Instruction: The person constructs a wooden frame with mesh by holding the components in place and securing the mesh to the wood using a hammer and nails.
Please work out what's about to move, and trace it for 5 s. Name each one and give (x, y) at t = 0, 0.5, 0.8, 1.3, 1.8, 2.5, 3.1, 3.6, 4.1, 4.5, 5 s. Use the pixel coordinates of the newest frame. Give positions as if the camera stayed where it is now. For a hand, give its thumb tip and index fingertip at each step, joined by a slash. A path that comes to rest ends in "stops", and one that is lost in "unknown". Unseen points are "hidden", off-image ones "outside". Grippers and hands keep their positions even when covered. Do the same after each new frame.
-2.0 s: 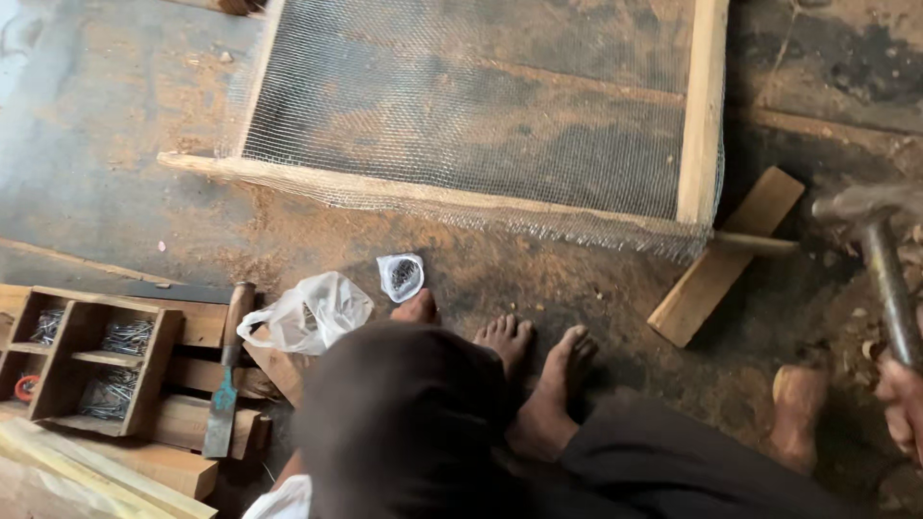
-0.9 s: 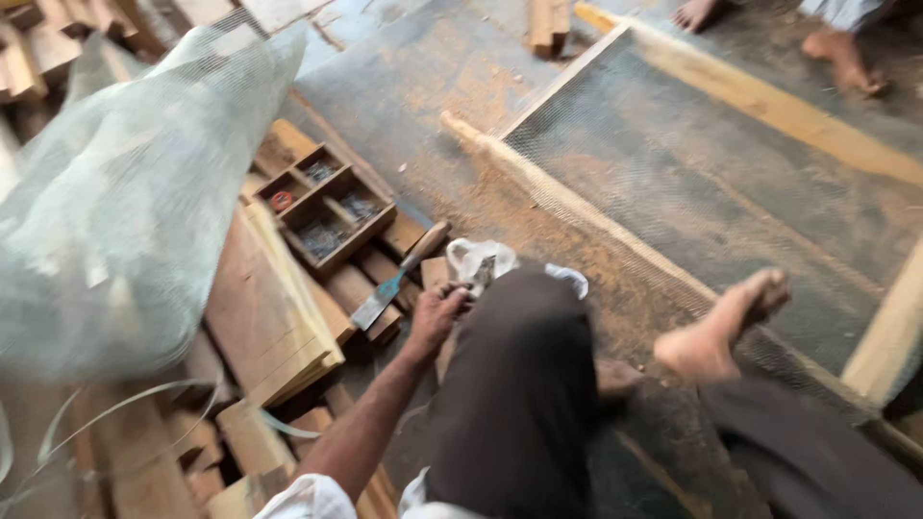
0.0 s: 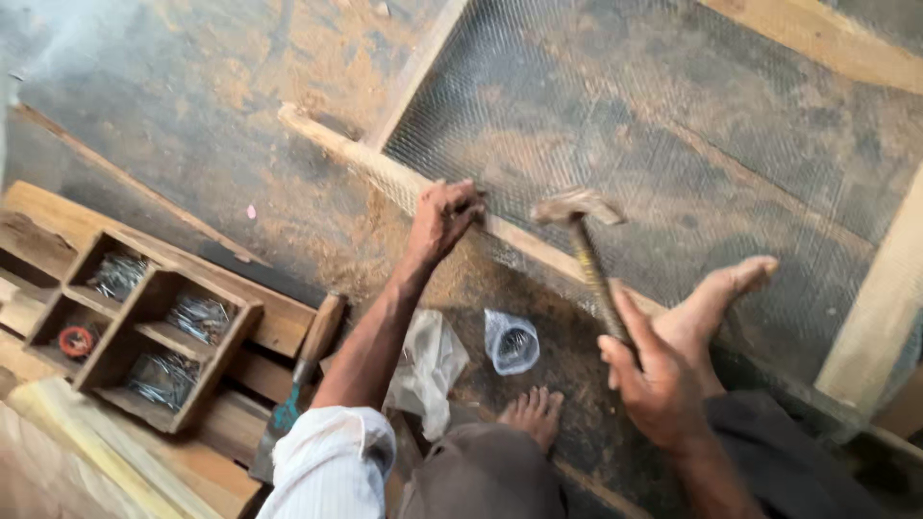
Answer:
claw hammer with metal handle: (591, 259) (510, 223) (509, 225) (505, 235) (518, 195) (539, 219) (617, 404) (613, 409) (614, 399) stops
left hand: (479, 210)/(479, 203) (489, 216)/(488, 205) (487, 216)/(483, 207) (457, 222)/(462, 185) (453, 220)/(460, 186) (460, 225)/(466, 187) (509, 334)/(515, 325) (516, 338)/(507, 329) (471, 289)/(474, 281) (436, 252)/(438, 246) (430, 265)/(434, 251)
right hand: (601, 347)/(612, 287) (529, 289)/(535, 239) (530, 293)/(533, 242) (526, 293)/(528, 248) (543, 284)/(540, 233) (558, 288)/(567, 239) (630, 459)/(631, 417) (629, 463)/(632, 417) (629, 450)/(632, 407) (631, 449)/(631, 413) (622, 446)/(623, 410)

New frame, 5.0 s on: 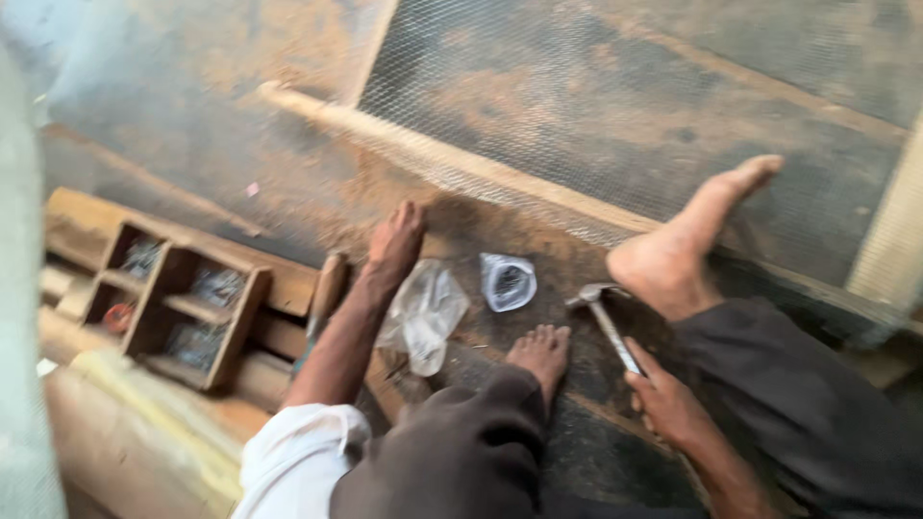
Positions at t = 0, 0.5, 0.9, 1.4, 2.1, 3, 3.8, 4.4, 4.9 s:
claw hammer with metal handle: (611, 333) (609, 339) (609, 333) (510, 190) (430, 143) (433, 126) (597, 274) (615, 334) (613, 334)
left hand: (416, 229)/(417, 215) (413, 223)/(413, 224) (386, 219)/(377, 214) (418, 147)/(416, 141) (420, 151)/(417, 141) (389, 155)/(390, 116) (510, 293)/(511, 285) (511, 300)/(508, 292) (507, 283)/(497, 276)
right hand: (626, 378)/(625, 343) (622, 374)/(626, 343) (621, 379)/(627, 347) (538, 266)/(545, 212) (469, 205)/(452, 154) (483, 206)/(465, 162) (626, 322)/(620, 283) (644, 389)/(638, 340) (640, 382)/(634, 336)

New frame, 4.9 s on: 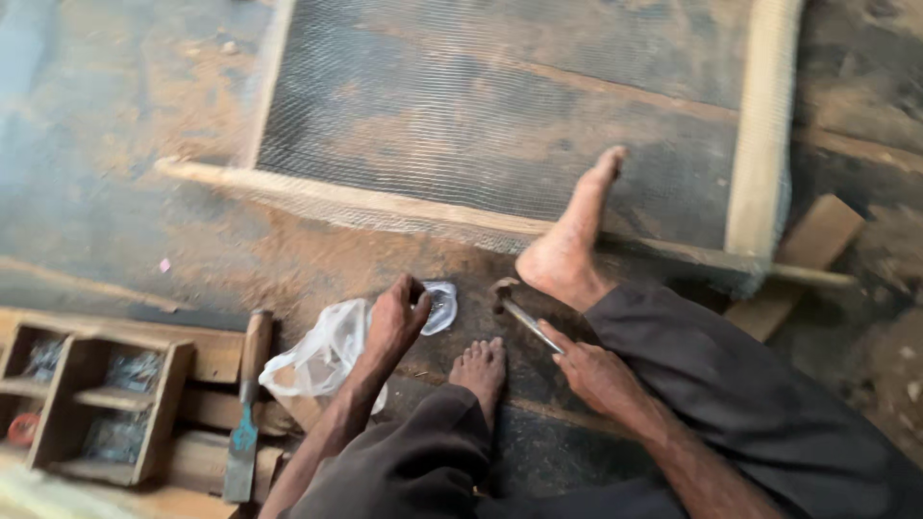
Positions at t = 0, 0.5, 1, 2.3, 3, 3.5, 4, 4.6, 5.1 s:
claw hammer with metal handle: (528, 321) (514, 317) (376, 190) (292, 147) (306, 163) (331, 187) (515, 300) (512, 302) (508, 297)
left hand: (425, 293)/(416, 289) (350, 273)/(344, 266) (302, 175)/(301, 173) (278, 199)/(277, 166) (283, 204)/(283, 168) (274, 198)/(269, 163) (440, 309)/(442, 293) (419, 289)/(413, 289) (297, 255)/(294, 246)
right hand: (559, 361)/(546, 320) (547, 356)/(532, 315) (416, 236)/(401, 191) (345, 208)/(321, 167) (349, 209)/(318, 169) (377, 227)/(360, 191) (540, 333)/(532, 296) stops

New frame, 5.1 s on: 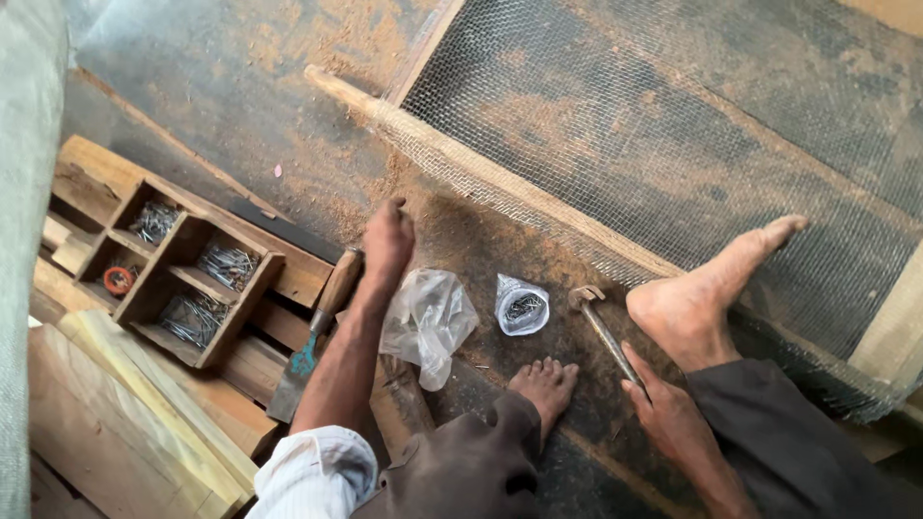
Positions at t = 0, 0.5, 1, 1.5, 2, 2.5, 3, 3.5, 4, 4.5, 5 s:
claw hammer with metal handle: (607, 337) (524, 184) (432, 117) (432, 81) (432, 115) (425, 105) (446, 166) (606, 326) (598, 349) (598, 339) (558, 248)
left hand: (406, 211)/(405, 200) (412, 119)/(411, 117) (420, 130)/(419, 122) (403, 114)/(389, 96) (409, 120)/(396, 113) (405, 121)/(392, 118) (406, 129)/(383, 114) (522, 314)/(529, 292) (535, 314)/(530, 301) (431, 225)/(425, 220) (387, 110)/(385, 108)
right hand: (625, 386)/(627, 343) (554, 251)/(553, 199) (461, 172)/(454, 127) (464, 166)/(453, 117) (477, 159)/(457, 112) (473, 186)/(456, 138) (473, 214)/(466, 168) (625, 373)/(626, 330) (615, 395)/(614, 353) (619, 386)/(616, 343) (585, 303)/(581, 258)

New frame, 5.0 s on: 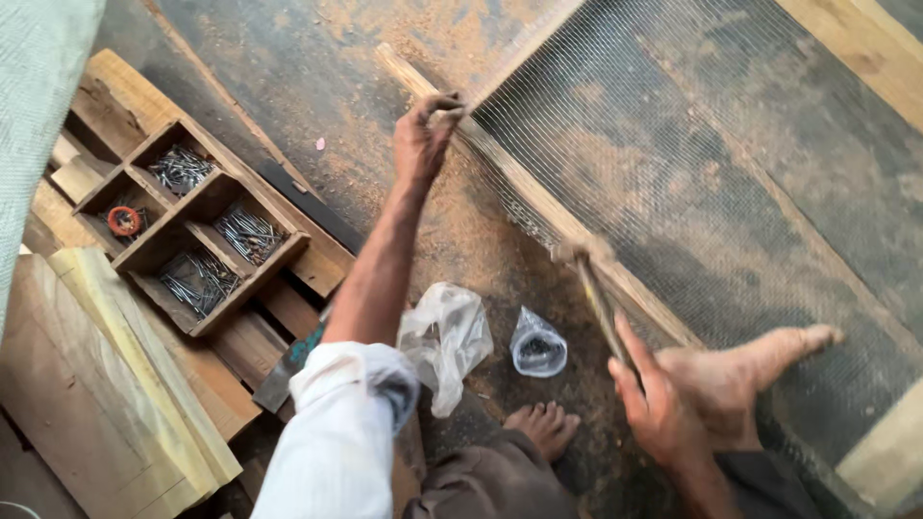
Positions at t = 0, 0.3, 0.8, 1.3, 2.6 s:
claw hammer with metal handle: (598, 303) (546, 138) (500, 112) (488, 129) (516, 151)
right hand: (614, 367)/(619, 320) (568, 224)/(577, 169) (515, 183)/(522, 130) (513, 185)/(514, 132) (546, 217)/(550, 165)

